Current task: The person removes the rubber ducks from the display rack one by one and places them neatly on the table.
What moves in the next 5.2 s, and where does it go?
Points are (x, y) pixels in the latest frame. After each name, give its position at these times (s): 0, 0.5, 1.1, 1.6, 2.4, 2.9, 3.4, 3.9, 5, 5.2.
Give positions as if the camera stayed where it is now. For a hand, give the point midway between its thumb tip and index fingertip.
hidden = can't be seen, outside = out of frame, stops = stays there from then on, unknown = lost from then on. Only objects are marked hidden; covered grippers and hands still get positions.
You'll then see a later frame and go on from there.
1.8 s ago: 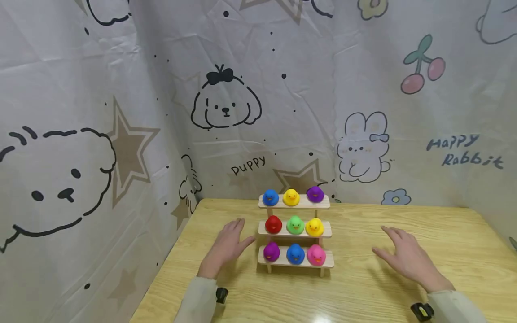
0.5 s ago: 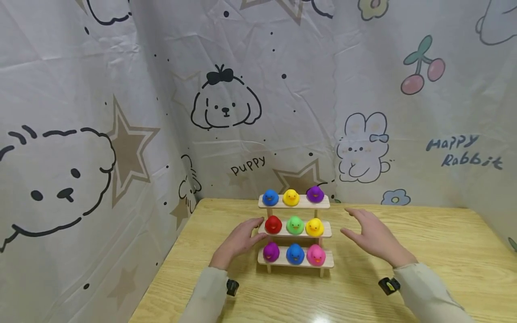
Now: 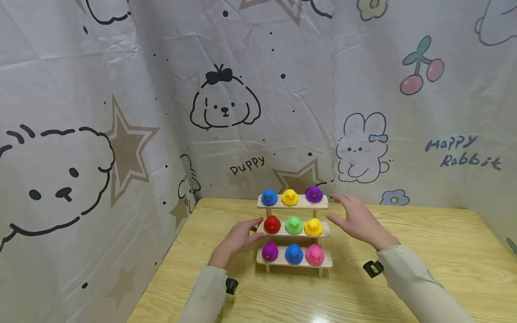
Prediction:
purple rubber duck: (314, 195) (314, 195) (314, 194) (314, 194) (324, 194) (340, 196) (349, 205) (353, 218) (352, 231) (353, 231)
right hand: (327, 204) (316, 195) (311, 192) (310, 191) (320, 193) (336, 193) (345, 203) (349, 215) (348, 229) (348, 230)

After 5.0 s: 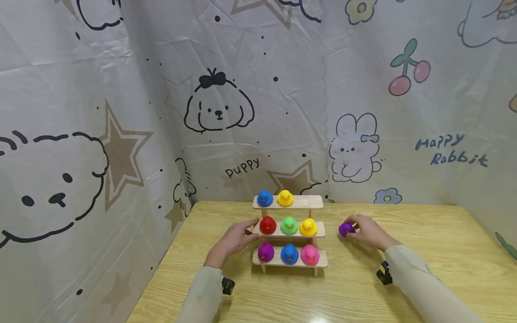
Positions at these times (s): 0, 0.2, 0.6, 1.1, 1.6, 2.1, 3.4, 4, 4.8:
right hand: (342, 228) (343, 229) (343, 230) (343, 232) (343, 228) (338, 227) (310, 224) stops

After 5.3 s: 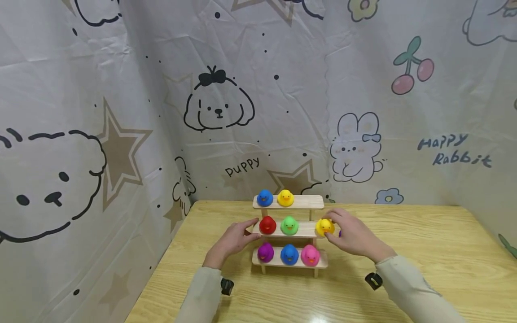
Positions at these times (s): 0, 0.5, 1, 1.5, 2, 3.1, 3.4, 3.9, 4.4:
yellow rubber duck: (325, 228) (341, 226) (361, 227) (370, 233) stops
right hand: (322, 227) (338, 224) (356, 226) (364, 231) (366, 235) (367, 235) (366, 235) (366, 235) (361, 235)

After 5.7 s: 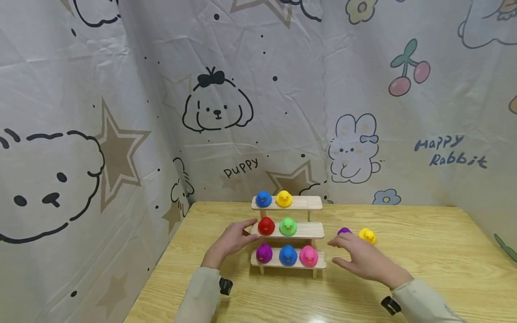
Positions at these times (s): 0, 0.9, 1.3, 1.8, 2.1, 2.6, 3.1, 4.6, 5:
pink rubber duck: (309, 257) (309, 257) (308, 257) (309, 257) (312, 257) (331, 251) (348, 247) (383, 239) (390, 238)
right hand: (328, 251) (308, 254) (303, 256) (303, 257) (307, 256) (326, 252) (342, 248) (376, 238) (383, 239)

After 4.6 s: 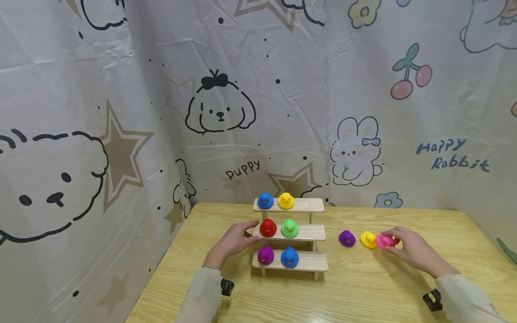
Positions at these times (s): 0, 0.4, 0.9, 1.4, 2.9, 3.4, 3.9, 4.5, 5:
pink rubber duck: (385, 241) (392, 241) (396, 243) stops
right hand: (378, 240) (385, 242) (389, 243) (388, 242) (370, 234) (352, 230) (334, 225) (321, 219) (310, 213)

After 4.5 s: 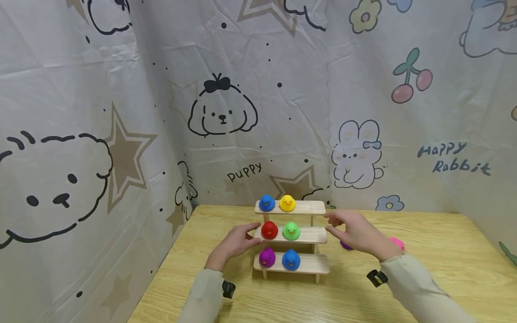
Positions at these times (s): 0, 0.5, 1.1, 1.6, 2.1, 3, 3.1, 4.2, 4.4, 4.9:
yellow rubber duck: (288, 203) (288, 203) (288, 203) (288, 203) (288, 203) (288, 204) (288, 204) (310, 211) (318, 212) (338, 216)
right hand: (322, 222) (311, 215) (299, 205) (292, 202) (287, 202) (284, 203) (285, 202) (307, 210) (315, 211) (334, 216)

